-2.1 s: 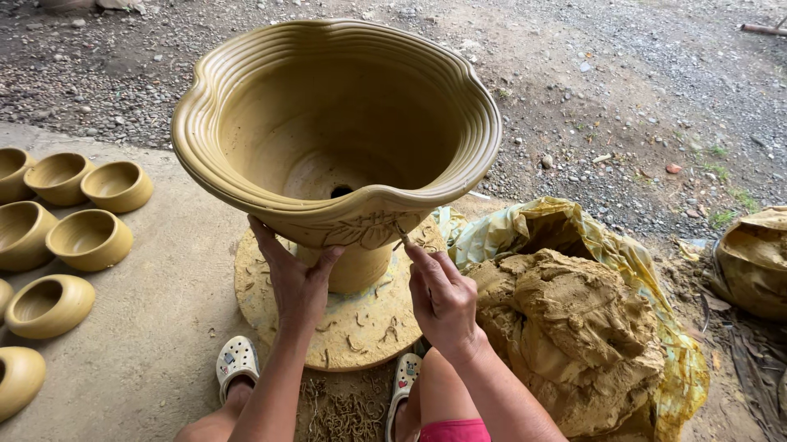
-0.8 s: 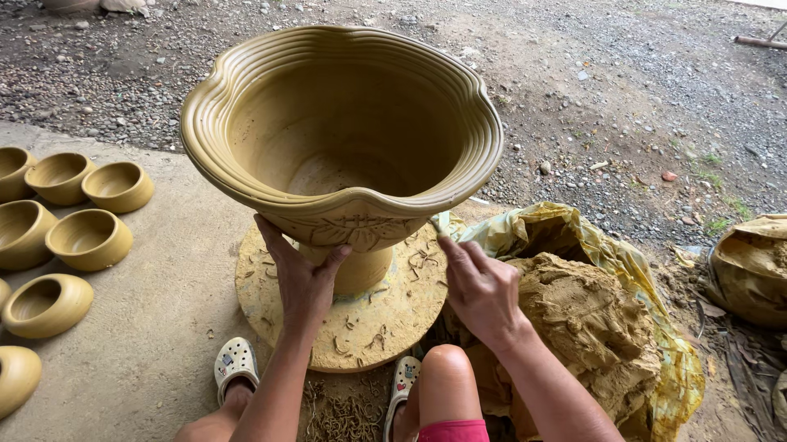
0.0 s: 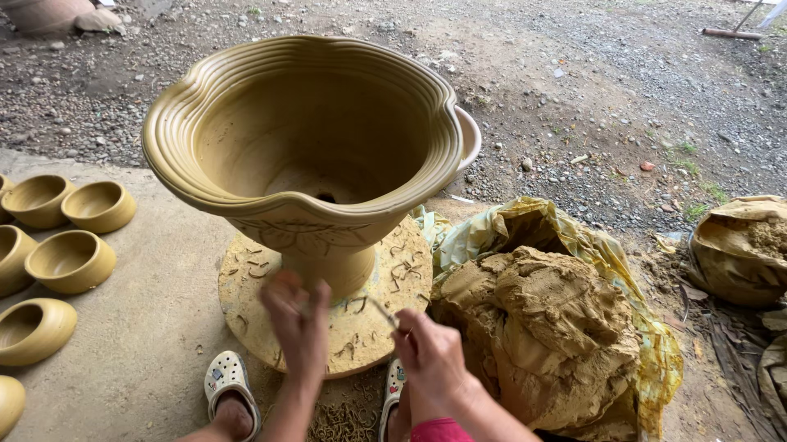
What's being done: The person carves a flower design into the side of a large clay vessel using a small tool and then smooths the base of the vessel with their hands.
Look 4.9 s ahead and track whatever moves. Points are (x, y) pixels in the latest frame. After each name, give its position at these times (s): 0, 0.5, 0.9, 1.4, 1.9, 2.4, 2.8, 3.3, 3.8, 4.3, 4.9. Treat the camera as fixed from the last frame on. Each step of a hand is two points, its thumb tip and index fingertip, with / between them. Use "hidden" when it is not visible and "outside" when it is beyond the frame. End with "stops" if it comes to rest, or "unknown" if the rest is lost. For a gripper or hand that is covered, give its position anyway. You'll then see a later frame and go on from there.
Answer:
large flared clay vessel with flower carving: (307, 162) (311, 165) (323, 153) (328, 144) (338, 146) (341, 148) (340, 145) (340, 148) (338, 149) (332, 146) (334, 153)
round pottery wheel: (325, 286) (323, 289) (327, 282) (325, 277) (321, 274) (321, 269) (322, 270) (321, 273) (326, 274) (320, 271) (324, 277)
small thin carving tool: (389, 318) (380, 367) (377, 354) (357, 323) (377, 310) (351, 363) (346, 350) (366, 347) (385, 320) (376, 339) (375, 330)
left hand: (327, 286)/(291, 270) (302, 361)/(312, 365) (335, 365)/(320, 354) (319, 350)/(283, 308) (307, 320)/(295, 309) (326, 385)/(328, 384) (332, 342)/(329, 340) (342, 344)/(338, 355) (308, 345)/(285, 319) (309, 291)/(285, 272) (336, 335)/(313, 307)
right hand: (395, 328)/(396, 320) (391, 376)/(387, 359) (376, 372)/(377, 358) (371, 318)/(347, 300) (387, 304)/(368, 291) (366, 360)/(346, 362) (359, 341)/(340, 340) (377, 340)/(368, 337) (392, 312)/(387, 307) (395, 339)/(378, 313) (372, 325)/(372, 320)

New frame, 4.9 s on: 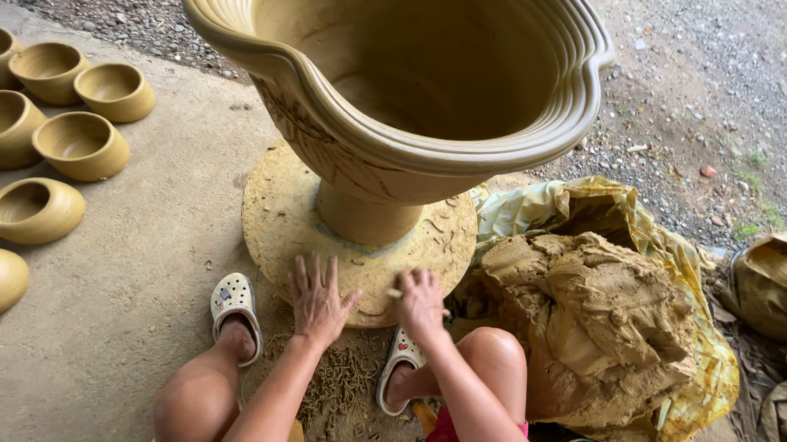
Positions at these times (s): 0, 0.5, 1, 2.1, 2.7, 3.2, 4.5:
large flared clay vessel with flower carving: (396, 86) (399, 83) (393, 77) (387, 80) (379, 72) (389, 85) (392, 74)
small thin carving tool: (401, 296) (420, 309) (398, 313) (422, 284) (424, 277) (388, 283) (361, 358)
left hand: (360, 293)/(339, 259) (368, 285)/(349, 249) (341, 345)/(310, 299) (349, 340)/(321, 299) (380, 336)/(362, 285) (370, 326)/(350, 281) (329, 310)/(299, 274)
right hand: (400, 290)/(398, 284) (422, 298)/(412, 278) (412, 311)/(398, 305) (428, 292)/(426, 265) (431, 285)/(418, 264) (406, 279)/(384, 261) (378, 347)/(348, 350)

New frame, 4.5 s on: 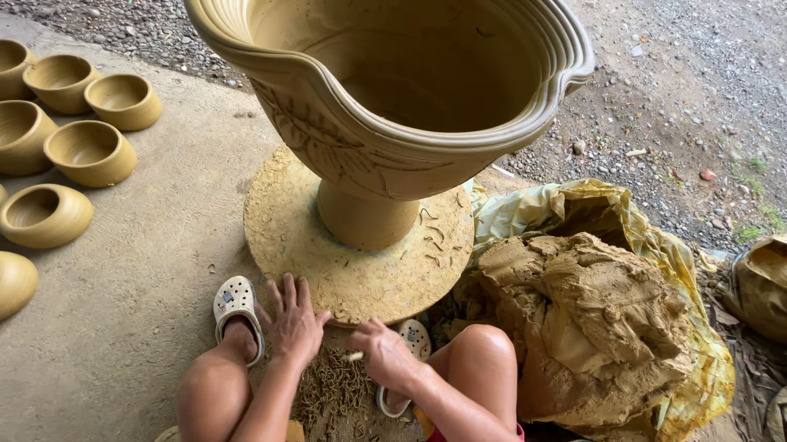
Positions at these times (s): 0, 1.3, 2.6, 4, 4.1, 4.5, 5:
small thin carving tool: (360, 356) (400, 317) (409, 276) (428, 279) (426, 282) (397, 293) (422, 252)
left hand: (330, 311)/(302, 277) (305, 318)/(313, 289) (325, 329)/(302, 290) (338, 331)/(327, 298) (354, 342)/(345, 303) (368, 341)/(363, 338) (336, 318)/(317, 293)
right hand: (377, 346)/(349, 349) (414, 311)/(400, 299) (429, 272)/(415, 242) (443, 280)/(436, 255) (441, 283)/(440, 264) (406, 291)/(395, 280) (436, 250)/(429, 229)

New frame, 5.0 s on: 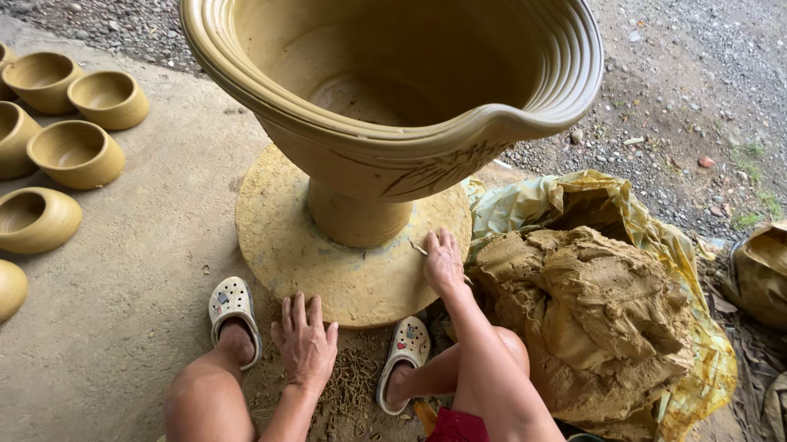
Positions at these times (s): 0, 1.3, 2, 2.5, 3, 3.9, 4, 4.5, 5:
large flared clay vessel with flower carving: (386, 88) (397, 81) (392, 82) (398, 76) (394, 80) (389, 79) (388, 80) (402, 80) (388, 80)
small thin carving tool: (423, 252) (341, 286) (376, 348) (378, 327) (391, 314) (386, 321) (385, 319) (378, 326) (366, 329)
left hand: (335, 322)/(314, 296) (317, 330)/(311, 299) (320, 338)/(296, 297) (342, 346)/(350, 328) (338, 340)/(312, 300) (337, 323)/(307, 278) (342, 331)/(317, 286) (343, 333)/(333, 295) (335, 323)/(309, 286)
right hand: (437, 249)/(430, 227) (352, 276)/(348, 264) (398, 339)/(380, 319) (394, 322)/(366, 306) (407, 310)/(382, 296) (401, 318)/(385, 295) (397, 317)/(380, 300) (395, 323)/(363, 314) (385, 321)/(362, 299)

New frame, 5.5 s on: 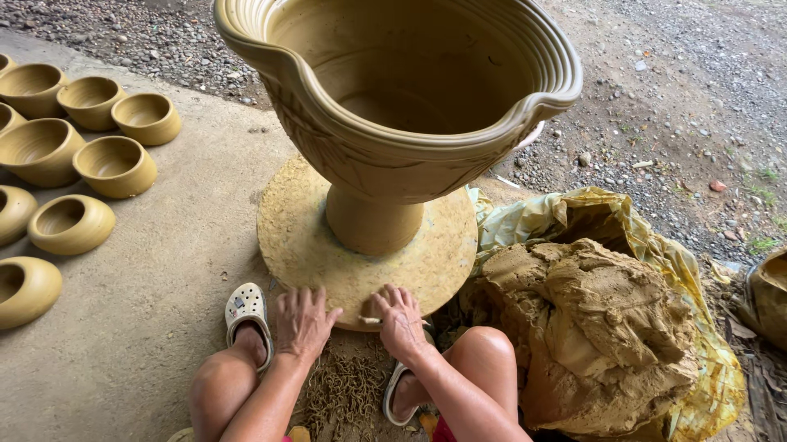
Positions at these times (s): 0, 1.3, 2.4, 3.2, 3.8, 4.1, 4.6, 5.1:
small thin carving tool: (378, 320) (376, 321) (371, 329) (384, 328) (383, 318) (382, 304) (386, 313) (385, 316)
left hand: (337, 312)/(319, 289) (337, 309)/(327, 292) (334, 316)/(292, 279) (324, 337)/(323, 287) (337, 313)/(309, 273) (349, 336)/(331, 300) (341, 312)/(319, 275) (364, 326)/(350, 295)
right hand: (396, 320)/(374, 294) (394, 310)/(374, 285) (387, 320)/(369, 307) (399, 326)/(386, 305) (398, 312)/(381, 286) (402, 304)/(376, 274) (405, 312)/(381, 287) (399, 315)/(382, 296)

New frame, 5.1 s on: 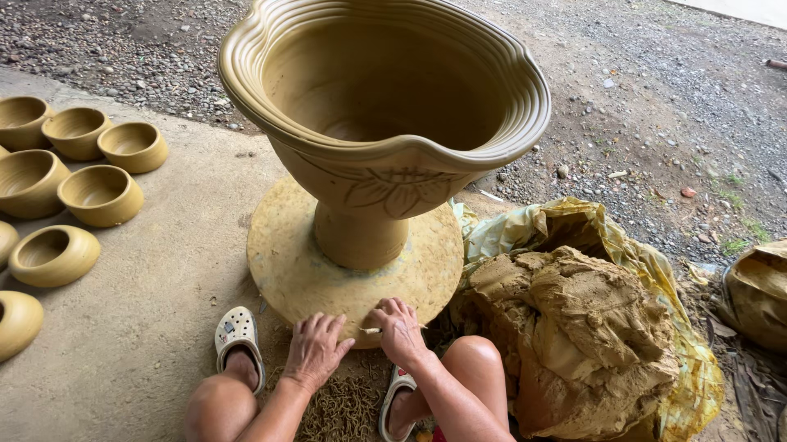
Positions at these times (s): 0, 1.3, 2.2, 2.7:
large flared clay vessel with flower carving: (379, 120) (371, 124) (359, 123) (363, 127)
small thin carving tool: (375, 330) (379, 329) (375, 306) (356, 296)
left hand: (354, 341)/(339, 311) (321, 334)/(310, 320) (331, 351)/(300, 297) (323, 358)/(305, 305)
right hand: (389, 328)/(372, 310) (389, 327)/(379, 308) (385, 319)/(374, 313) (383, 317)/(363, 284)

